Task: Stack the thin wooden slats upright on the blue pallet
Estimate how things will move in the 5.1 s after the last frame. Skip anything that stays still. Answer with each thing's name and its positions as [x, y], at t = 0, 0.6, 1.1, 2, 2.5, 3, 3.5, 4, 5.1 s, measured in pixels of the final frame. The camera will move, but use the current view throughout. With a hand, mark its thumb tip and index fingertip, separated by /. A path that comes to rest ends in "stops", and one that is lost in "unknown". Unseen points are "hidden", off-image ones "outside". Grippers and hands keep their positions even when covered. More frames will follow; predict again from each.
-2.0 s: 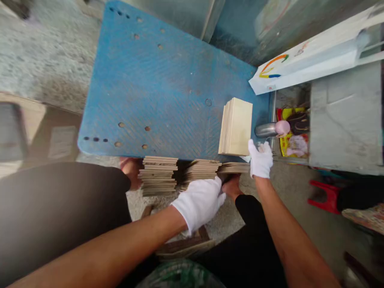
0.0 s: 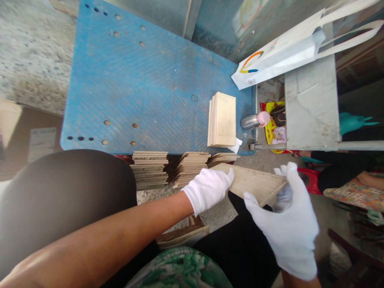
thin wooden slat: [252, 184] [227, 151] [227, 144] [224, 115] [222, 113] [227, 116] stops
thin wooden slat: hidden hidden hidden hidden hidden [218, 158] [224, 157] [224, 157] [284, 195]
left hand: [226, 184]/[231, 172] [226, 171]/[223, 176] [230, 162]/[226, 159] [209, 183]/[205, 172] [206, 184]/[202, 172] [207, 186]/[202, 178] [205, 187]/[201, 180] [206, 186]/[200, 180] [236, 188]/[231, 185]
right hand: [246, 190]/[292, 165] [212, 181]/[236, 159] [215, 166]/[235, 146] [214, 123]/[242, 114] [216, 120]/[237, 116] [227, 154]/[248, 153] [213, 158]/[239, 155] [217, 159]/[238, 155] unknown

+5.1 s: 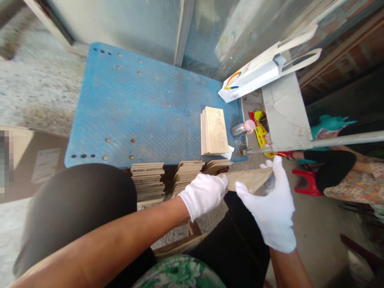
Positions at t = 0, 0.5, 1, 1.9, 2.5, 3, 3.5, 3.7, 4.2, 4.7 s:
thin wooden slat: [247, 180] [218, 142] [203, 130] [216, 126] stops
left hand: [226, 188]/[222, 187] [217, 159]/[212, 166] [207, 143]/[203, 153] [190, 172]/[190, 172] [186, 179]/[188, 175] stops

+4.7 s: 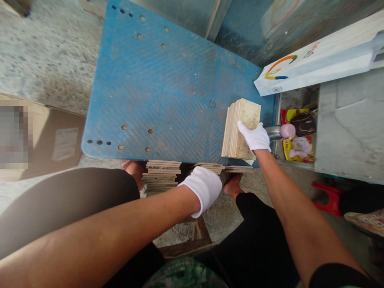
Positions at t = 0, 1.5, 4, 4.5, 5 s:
thin wooden slat: hidden [242, 171] [224, 138] [228, 134] [255, 125]
left hand: [207, 194]/[211, 188] [207, 192]/[209, 190] [226, 147]/[222, 151] [238, 145]/[228, 153] [243, 139]/[230, 152]
right hand: [239, 125]/[262, 124] [232, 169]/[257, 166] [209, 160]/[232, 137] [210, 151]/[223, 131] [239, 133]/[258, 123]

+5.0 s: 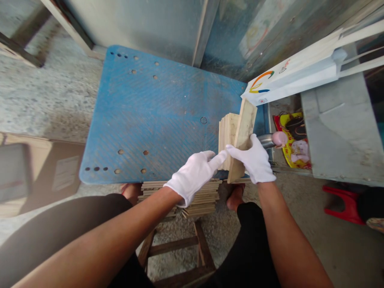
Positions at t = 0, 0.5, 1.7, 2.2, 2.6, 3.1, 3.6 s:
thin wooden slat: [242, 139] [233, 139] [229, 139] [238, 147] stops
thin wooden slat: hidden hidden hidden [230, 185] [238, 184] stops
left hand: [228, 155]/[220, 169] [224, 176]/[218, 177] [219, 188]/[210, 184] [217, 199]/[209, 192] [212, 201]/[208, 198] stops
right hand: [229, 148]/[248, 136] [228, 146]/[256, 140] [235, 141]/[254, 138] [241, 179]/[263, 177] [232, 182]/[258, 174] [230, 180]/[257, 174] [230, 181]/[255, 175]

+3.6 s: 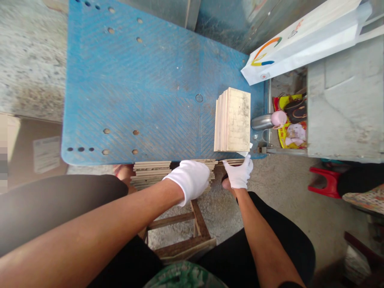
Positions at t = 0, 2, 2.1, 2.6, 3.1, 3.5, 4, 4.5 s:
thin wooden slat: [235, 163] [207, 160] [211, 155] hidden [225, 124] [232, 113] [231, 112] [238, 117]
left hand: [206, 181]/[200, 178] [223, 160]/[219, 166] [224, 159]/[219, 165] [235, 149]/[226, 161] [224, 163]/[219, 168] [221, 169]/[214, 171] [219, 172]/[212, 171] [220, 175]/[212, 174]
right hand: [225, 161]/[250, 156] [206, 178]/[240, 153] [206, 175]/[237, 151] [228, 160]/[234, 145] unknown

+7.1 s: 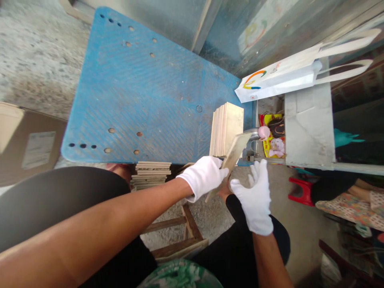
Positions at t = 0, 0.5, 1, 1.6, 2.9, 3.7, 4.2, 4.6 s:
thin wooden slat: [233, 158] [231, 160] [232, 155] [240, 132] [235, 130] stops
thin wooden slat: hidden hidden hidden hidden hidden [225, 166] [236, 171] [255, 189]
left hand: [228, 171]/[222, 176] [227, 170]/[222, 175] [234, 164]/[228, 170] [219, 179]/[212, 180] [202, 190]/[201, 188] [200, 188]/[198, 187] [217, 181]/[211, 179] [231, 194]/[227, 180]
right hand: [232, 179]/[264, 161] [209, 183]/[239, 162] [216, 175]/[236, 157] [228, 137]/[244, 131] [224, 167]/[242, 165] [217, 162]/[232, 161] [237, 169]/[258, 165] [254, 184]/[281, 170]

